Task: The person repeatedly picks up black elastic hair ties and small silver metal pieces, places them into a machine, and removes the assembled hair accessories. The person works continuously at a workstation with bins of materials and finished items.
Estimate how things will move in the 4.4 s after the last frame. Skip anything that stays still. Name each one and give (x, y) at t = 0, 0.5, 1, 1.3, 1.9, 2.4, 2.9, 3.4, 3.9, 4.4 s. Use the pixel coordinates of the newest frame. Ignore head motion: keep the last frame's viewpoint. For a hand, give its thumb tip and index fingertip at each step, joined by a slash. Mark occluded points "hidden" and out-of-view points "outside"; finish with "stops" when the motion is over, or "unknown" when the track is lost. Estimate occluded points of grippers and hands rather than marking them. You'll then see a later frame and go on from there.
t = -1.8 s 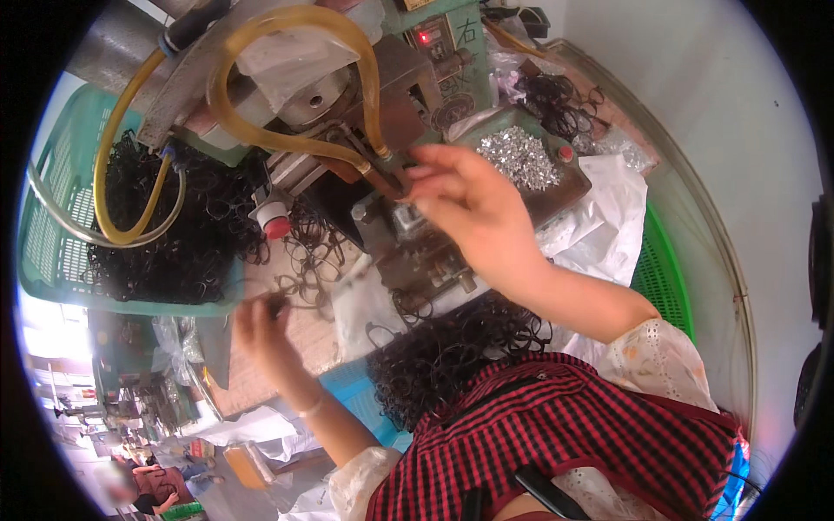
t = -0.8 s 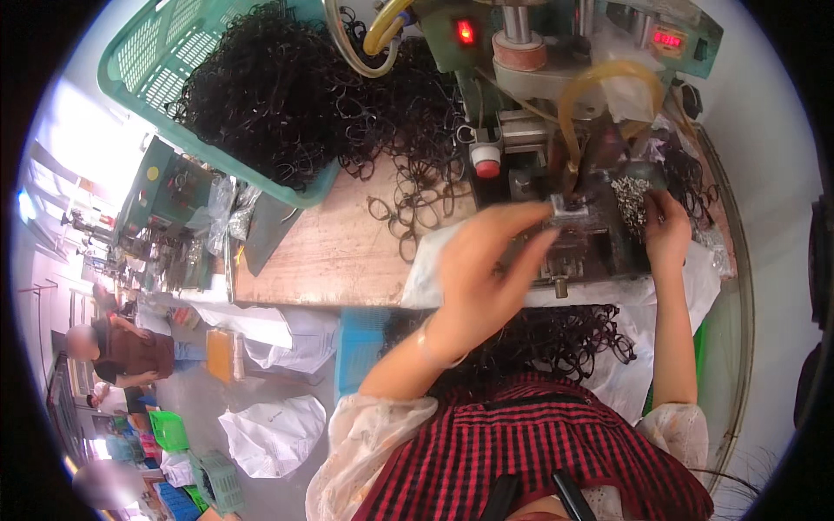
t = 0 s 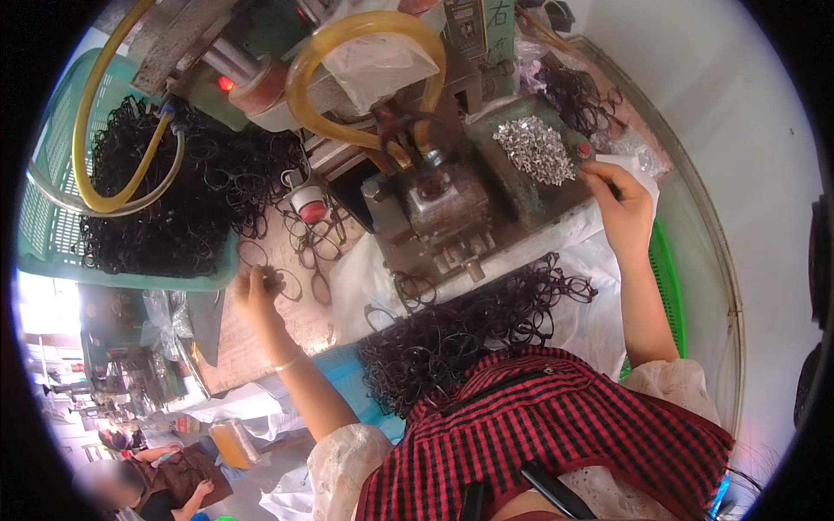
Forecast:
dark eyeglass frame: (270, 274) (244, 250) (231, 215) (376, 189) (427, 136) (424, 147) (424, 147) hidden hidden hidden
dark eyeglass frame: hidden hidden hidden hidden hidden hidden (302, 274) (229, 256) (390, 173) (452, 124)
left hand: (257, 263)/(261, 265) (258, 263)/(247, 257) (239, 243)/(214, 227) (379, 213)/(359, 214) (421, 210)/(396, 192) (333, 351)/(326, 336) (291, 247)/(285, 257) (235, 251)/(224, 248) (397, 195)/(379, 188) (428, 192)/(409, 176)
right hand: (585, 177)/(582, 167) (457, 165)/(453, 133) (436, 191)/(437, 123) (557, 187)/(564, 169) (550, 139)/(549, 133) (535, 141)/(532, 131) (550, 173)/(545, 159) (436, 176)/(433, 133) (533, 155)/(535, 142) (545, 134)/(545, 127)

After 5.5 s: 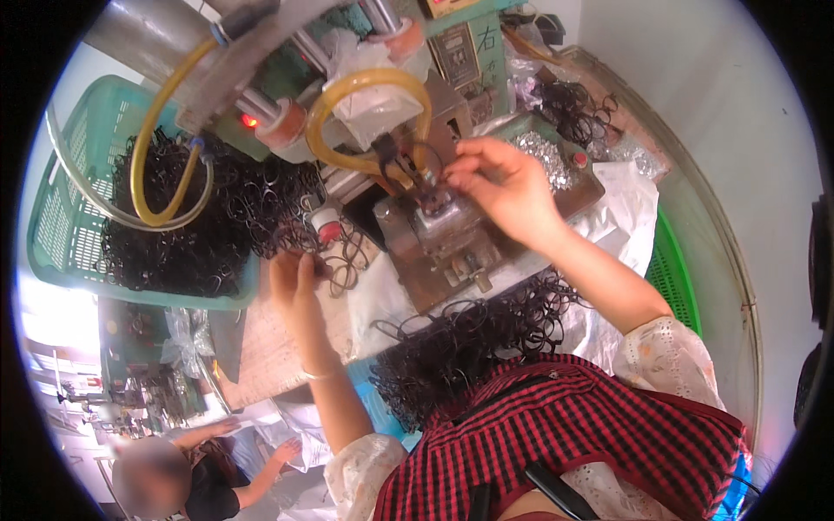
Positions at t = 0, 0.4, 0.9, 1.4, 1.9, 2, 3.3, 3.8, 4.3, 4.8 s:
dark eyeglass frame: (310, 263) (273, 242) (401, 194) (418, 165) (418, 165) (418, 165) hidden hidden hidden hidden
dark eyeglass frame: hidden hidden hidden hidden hidden (349, 241) (358, 228) (433, 154) (427, 170) (427, 170)
left hand: (305, 260)/(301, 261) (264, 252)/(252, 247) (400, 221)/(387, 213) (380, 242)/(365, 230) (351, 235)/(334, 241) (358, 237)/(338, 244) (369, 250)/(347, 242) (431, 194)/(411, 174) (279, 266)/(272, 264) (318, 318)/(318, 318)
right hand: (460, 182)/(453, 157) (439, 198)/(434, 156) (533, 173)/(536, 163) (535, 162)/(542, 158) (526, 167)/(527, 157) (540, 170)/(540, 160) (539, 175)/(540, 162) (536, 162)/(538, 154) (526, 162)/(528, 153) (558, 188)/(554, 178)

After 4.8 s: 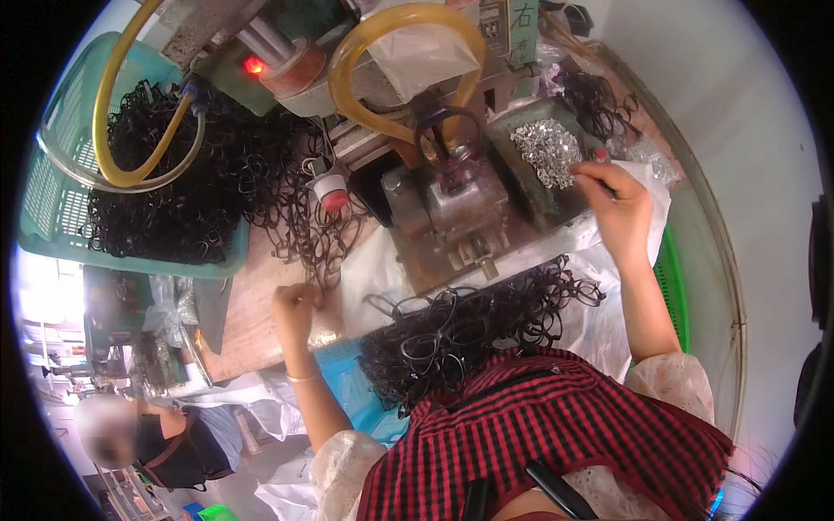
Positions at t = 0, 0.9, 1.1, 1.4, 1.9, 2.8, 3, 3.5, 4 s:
dark eyeglass frame: (317, 276) (255, 410) (393, 185) (444, 139) (448, 131) (448, 131) (448, 131) hidden hidden
dark eyeglass frame: hidden hidden hidden hidden hidden (259, 240) (262, 236) (219, 240) (381, 201)
left hand: (306, 288)/(306, 289) (278, 332)/(263, 336) (392, 211)/(374, 203) (447, 167)/(432, 150) (349, 237)/(338, 229) (255, 244)/(257, 247) (263, 240)/(263, 246) (212, 245)/(198, 241) (382, 215)/(353, 207)
right hand: (579, 178)/(575, 167) (533, 192)/(528, 148) (565, 168)/(567, 156) (561, 145)/(566, 138) (582, 144)/(581, 139) (499, 167)/(492, 149) (467, 165)/(469, 127) (458, 179)/(455, 132) (521, 165)/(502, 128)

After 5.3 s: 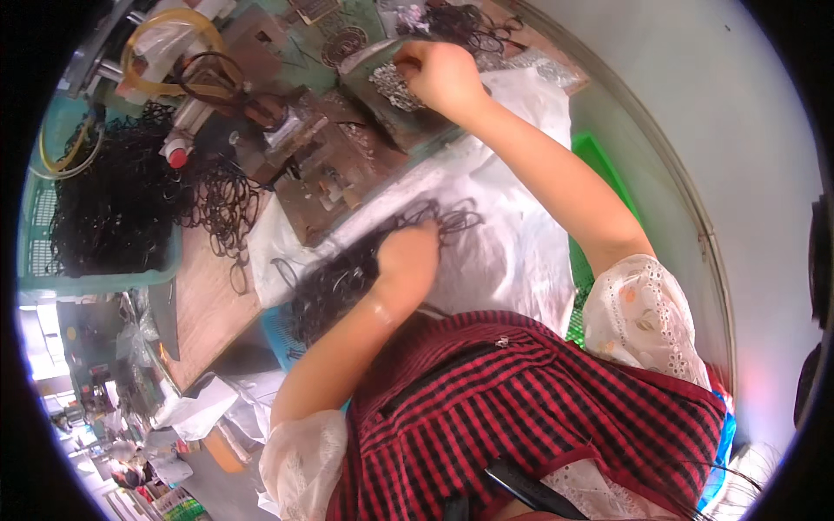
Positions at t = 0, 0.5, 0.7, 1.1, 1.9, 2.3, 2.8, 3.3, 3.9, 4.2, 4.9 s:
dark eyeglass frame: hidden (201, 296) (129, 254) (116, 185) (226, 71) (228, 89) (228, 89) (228, 89) hidden hidden hidden
dark eyeglass frame: hidden hidden hidden hidden hidden hidden (219, 273) (228, 234) (202, 227) (278, 132) (336, 79)
bunch of black eyeglass frames: (358, 280) (322, 350) stops
left hand: (427, 241)/(424, 234) (215, 306)/(215, 304) (150, 247)/(132, 240) (132, 201)/(120, 193) (247, 107)/(232, 105) (208, 254)/(197, 243) (212, 287)/(213, 285) (193, 223)/(190, 220) (174, 203)/(152, 197) (234, 129)/(218, 127) (162, 254)/(156, 251)
right hand: (404, 68)/(401, 60) (320, 93)/(312, 61) (296, 118)/(292, 80) (279, 128)/(277, 86) (421, 80)/(420, 74) (434, 79)/(431, 69) (466, 84)/(461, 74) (303, 114)/(297, 81) (364, 108)/(350, 79) (412, 88)/(415, 78) (434, 89)/(430, 80)

